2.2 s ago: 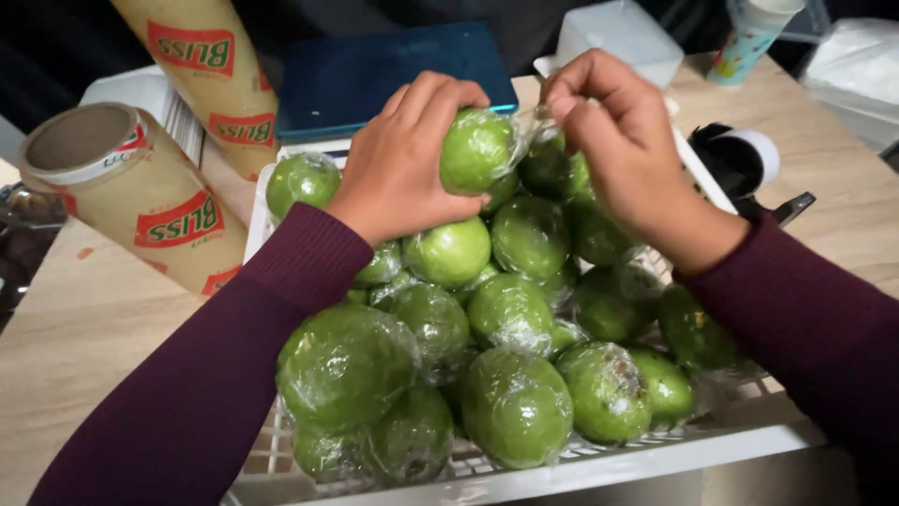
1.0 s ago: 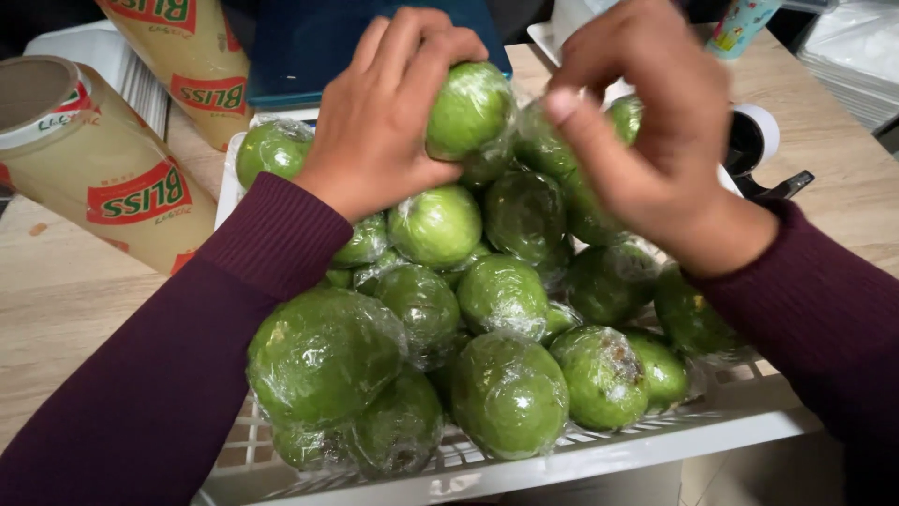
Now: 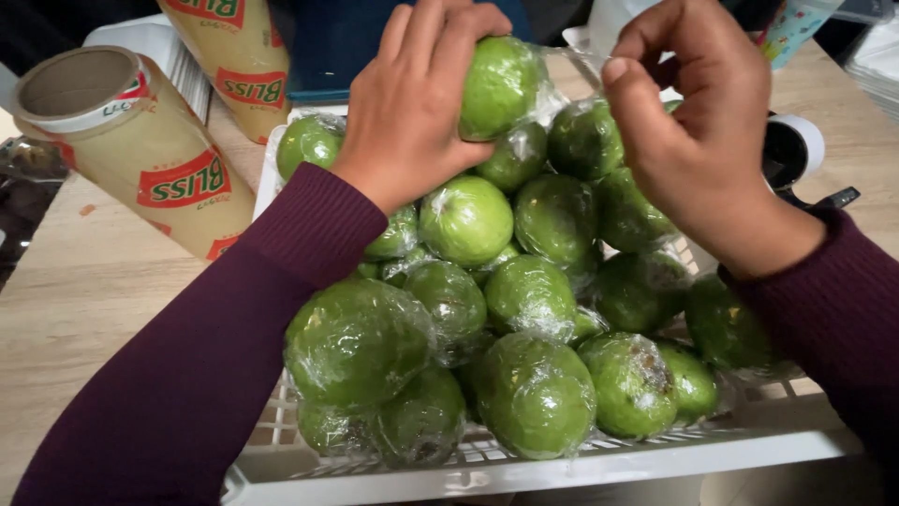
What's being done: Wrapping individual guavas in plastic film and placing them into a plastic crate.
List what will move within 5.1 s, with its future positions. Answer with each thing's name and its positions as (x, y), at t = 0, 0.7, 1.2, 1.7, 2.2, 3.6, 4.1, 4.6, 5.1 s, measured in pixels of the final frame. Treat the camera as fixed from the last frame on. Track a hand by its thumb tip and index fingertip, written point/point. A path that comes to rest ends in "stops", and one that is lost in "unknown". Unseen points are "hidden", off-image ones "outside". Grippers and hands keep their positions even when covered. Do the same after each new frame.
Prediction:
green guava in plastic film: (497, 87) (496, 92) (543, 138) (530, 194) (530, 92) (506, 95) (512, 112) (539, 97) (549, 95)
left hand: (497, 135)/(497, 36) (499, 140)/(506, 35) (567, 165)/(566, 56) (566, 104)/(591, 150) outside/(524, 16) outside (490, 17)/outside (508, 38)/(506, 51) (505, 60)/(489, 63)
right hand: (620, 56)/(625, 75) (576, 95)/(637, 4) (576, 54)/(583, 75) (565, 60)/(572, 83) (538, 98)/(529, 60) (501, 171)/(530, 47) (513, 131)/(518, 58) (528, 138)/(566, 37) (536, 154)/(564, 37)

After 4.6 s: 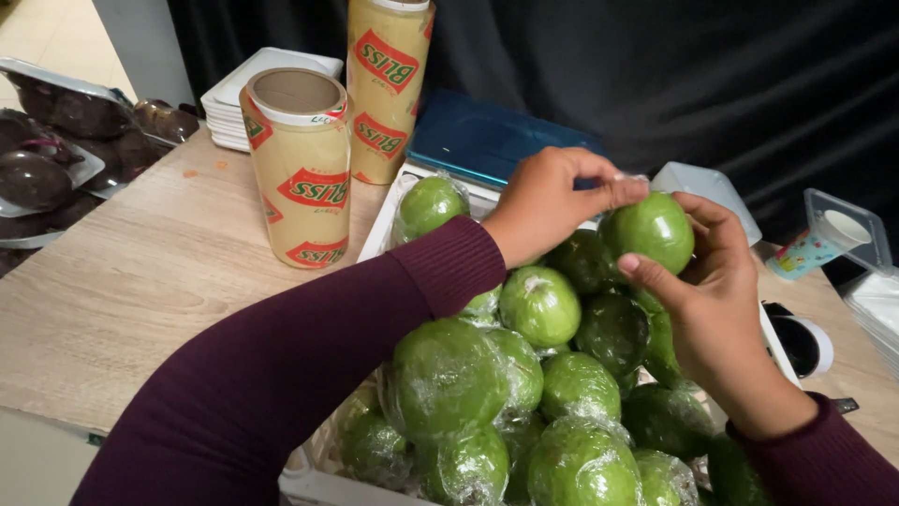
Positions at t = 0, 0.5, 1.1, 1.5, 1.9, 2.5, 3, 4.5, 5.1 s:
green guava in plastic film: (648, 236) (655, 237) (649, 240) (653, 241) (603, 200) (603, 195) (602, 197) (597, 192) (582, 180)
left hand: (643, 189)/(630, 195) (631, 202)/(612, 198) (640, 202)/(615, 215) (649, 198)/(657, 224) (606, 154)/(628, 191) (612, 152)/(623, 196) (614, 153)/(624, 205) (601, 145)/(617, 193) (573, 121)/(611, 199)
right hand: (630, 262)/(679, 203) (630, 276)/(678, 202) (619, 277)/(678, 207) (625, 295)/(694, 208) (821, 236)/(856, 205) (845, 371)/(814, 394) (834, 371)/(833, 380) (856, 409)/(847, 416) (865, 424)/(854, 422)

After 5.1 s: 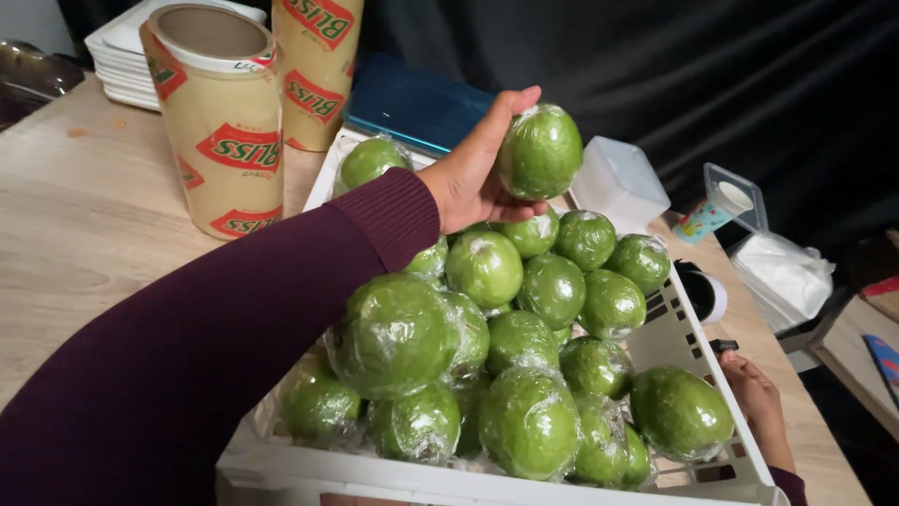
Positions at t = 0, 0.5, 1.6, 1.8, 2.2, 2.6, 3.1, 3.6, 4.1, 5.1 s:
green guava in plastic film: (539, 152) (559, 170) (565, 203) (566, 209) (571, 207) (575, 211) (572, 211) (571, 196) (572, 216) (803, 389)
left hand: (534, 90)/(566, 172) (559, 105)/(590, 195) (602, 188)/(581, 171) (593, 150)/(593, 167) (607, 218)/(582, 176) (602, 232)/(591, 179) (606, 222)/(594, 177) (592, 178)/(592, 175) (593, 225)/(595, 190) (761, 426)/(859, 350)
right hand: (754, 368)/(745, 367) (772, 345)/(768, 367) (599, 216)/(612, 163) (597, 216)/(610, 173) (601, 228)/(612, 181) (603, 235)/(616, 189) (589, 231)/(626, 183) (663, 237)/(674, 228) (668, 480)/(634, 382) unknown

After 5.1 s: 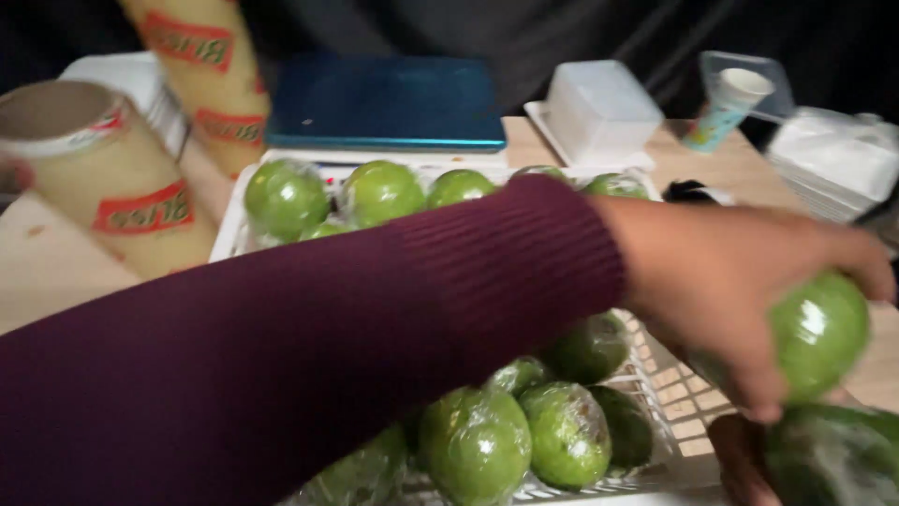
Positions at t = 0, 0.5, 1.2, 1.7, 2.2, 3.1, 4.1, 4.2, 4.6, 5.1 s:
green guava in plastic film: (809, 337) (819, 333) (831, 328) (835, 338) (806, 339) (802, 343) hidden hidden hidden hidden
oval green guava in plastic film: hidden hidden (837, 460) (845, 481) (817, 486) hidden hidden hidden hidden hidden
blemished green guava in plastic film: hidden hidden (589, 257) (692, 306) (390, 233) (372, 256) (513, 172) (519, 177) (492, 202) (484, 168)
left hand: (759, 393)/(881, 272) (629, 301)/(699, 250) (571, 347)/(648, 351) (624, 367)/(708, 260) (341, 299)/(415, 185) (389, 330)/(405, 192) (516, 247)/(524, 77) (502, 207)/(484, 55) (416, 98)/(531, 166) (455, 125)/(495, 147)

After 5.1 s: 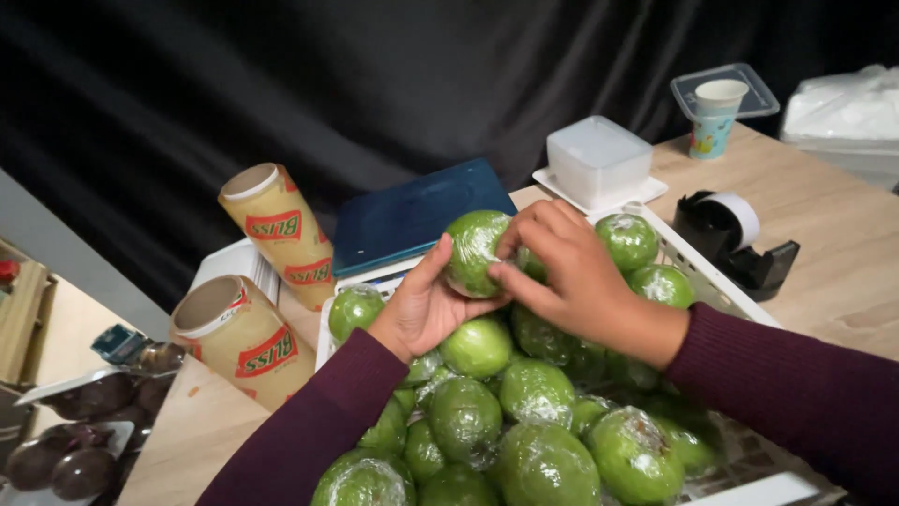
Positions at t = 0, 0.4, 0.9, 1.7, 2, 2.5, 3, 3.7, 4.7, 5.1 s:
blemished green guava in plastic film: (480, 253) (479, 255) (473, 267) (473, 265) (476, 269) (458, 244) (437, 238) (457, 251) (471, 257) (474, 263)
left hand: (448, 231)/(488, 233) (457, 238)/(466, 214) (443, 250)/(463, 221) (442, 250)/(461, 222) (449, 258)/(468, 224) (459, 255)/(433, 208) (432, 240)/(418, 215) (438, 246)/(449, 225) (458, 267)/(461, 232) (452, 269)/(461, 234)
right hand: (490, 269)/(502, 256) (506, 263)/(516, 268) (519, 248)/(518, 218) (532, 231)/(539, 212) (522, 248)/(525, 223) (503, 268)/(514, 255) (543, 209)/(552, 212) (508, 249)/(512, 254) (542, 226)/(540, 230) (553, 202)/(562, 199)

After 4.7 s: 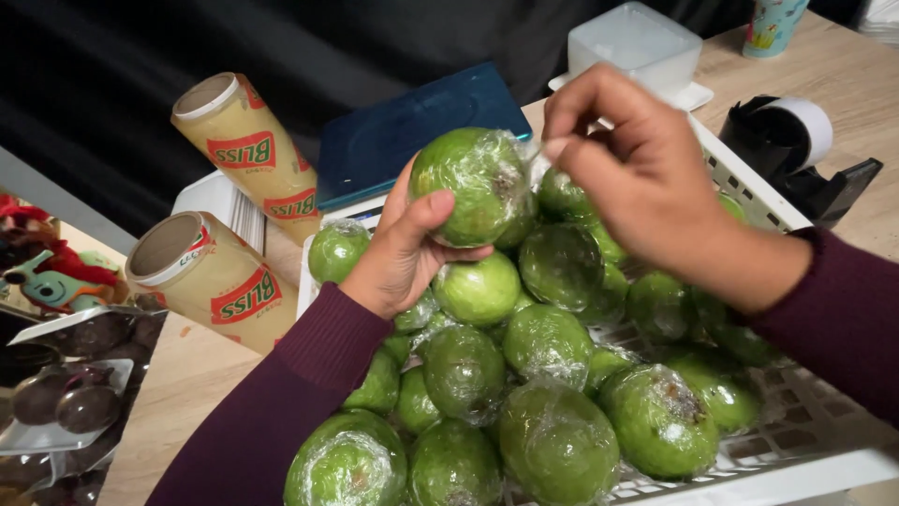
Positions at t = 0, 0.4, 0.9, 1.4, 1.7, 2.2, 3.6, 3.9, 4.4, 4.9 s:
blemished green guava in plastic film: (468, 186) (471, 193) (480, 219) (469, 205) (476, 211) (464, 199) (447, 183) (449, 189) (459, 193) (463, 193)
left hand: (451, 198)/(457, 153) (444, 202)/(457, 156) (452, 229)/(481, 164) (448, 221)/(469, 154) (456, 228)/(477, 160) (446, 220)/(465, 144) (427, 187)/(437, 149) (454, 221)/(429, 132) (467, 233)/(435, 136) (467, 231)/(440, 136)
right hand: (561, 143)/(559, 147) (579, 107)/(593, 101) (563, 118)/(573, 123) (542, 158)/(545, 163) (533, 172)/(542, 138) (562, 141)/(580, 132) (536, 174)/(551, 185) (566, 167)/(574, 172) (547, 192)/(541, 147) (576, 145)/(606, 125)

